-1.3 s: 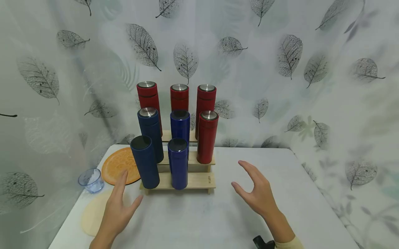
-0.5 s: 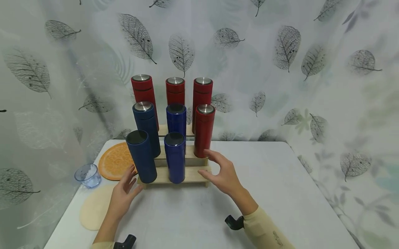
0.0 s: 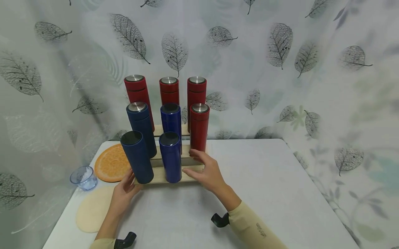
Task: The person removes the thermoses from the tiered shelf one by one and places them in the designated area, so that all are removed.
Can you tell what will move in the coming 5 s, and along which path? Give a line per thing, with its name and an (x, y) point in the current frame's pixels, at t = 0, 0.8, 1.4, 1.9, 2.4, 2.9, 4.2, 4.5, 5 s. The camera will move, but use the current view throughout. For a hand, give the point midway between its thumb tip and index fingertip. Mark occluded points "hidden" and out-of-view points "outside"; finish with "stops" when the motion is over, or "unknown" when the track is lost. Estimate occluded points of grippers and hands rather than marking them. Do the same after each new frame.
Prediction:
glossy blue thermos with black top: (171, 158) (171, 158) (171, 157) (171, 157) (174, 157) (182, 155) (207, 149) (213, 147) (223, 142)
right hand: (188, 161) (178, 164) (174, 164) (176, 163) (178, 163) (186, 162) (210, 157) (215, 155) (225, 150)

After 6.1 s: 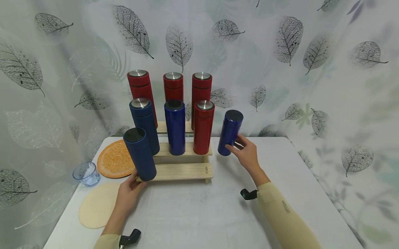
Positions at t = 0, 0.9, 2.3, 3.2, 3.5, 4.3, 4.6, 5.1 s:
right hand: (231, 140) (229, 140) (230, 142) (232, 148) (227, 152) (209, 160) (202, 163) (186, 164)

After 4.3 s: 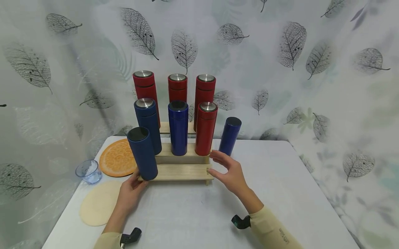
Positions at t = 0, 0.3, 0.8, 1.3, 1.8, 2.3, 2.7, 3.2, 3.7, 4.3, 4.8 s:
matte navy thermos with black top: (143, 154) (143, 154) (143, 154) (143, 154) (143, 154) (143, 154) (146, 154) (146, 155) (146, 155) (148, 156) (153, 155)
right hand: (211, 161) (204, 164) (188, 164) (176, 164) (167, 162) (162, 161) (158, 160) (153, 160) (152, 158) (154, 159) (158, 158)

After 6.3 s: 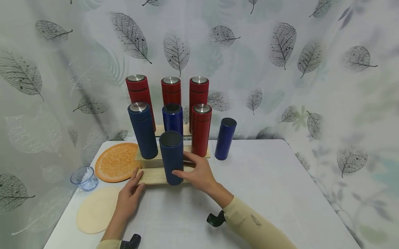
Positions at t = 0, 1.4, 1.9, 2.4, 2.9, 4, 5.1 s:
matte navy thermos with black top: (173, 158) (204, 153) (215, 149) (228, 144) (233, 143) (242, 138) (242, 139)
right hand: (176, 162) (208, 157) (219, 153) (231, 148) (236, 147) (245, 141) (245, 142)

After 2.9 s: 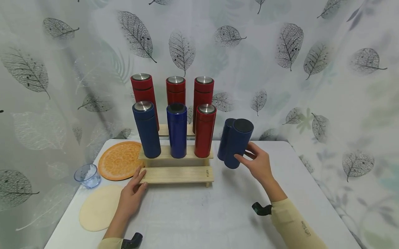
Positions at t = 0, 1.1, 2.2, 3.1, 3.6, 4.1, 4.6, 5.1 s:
matte navy thermos with black top: (238, 144) (246, 139) stops
right hand: (240, 148) (249, 142) (249, 143) (250, 143) (252, 144) (261, 142) (246, 140) (232, 140)

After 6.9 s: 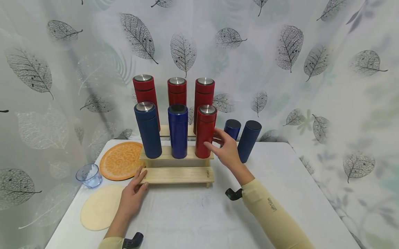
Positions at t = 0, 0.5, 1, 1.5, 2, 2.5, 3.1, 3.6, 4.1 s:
red thermos with steel top: (205, 131) (206, 131) (206, 132) (206, 132) (211, 133) (216, 134) (226, 135) (235, 136) (241, 139)
right hand: (209, 135) (208, 135) (208, 135) (209, 136) (213, 137) (219, 138) (228, 140) (237, 140) (244, 143)

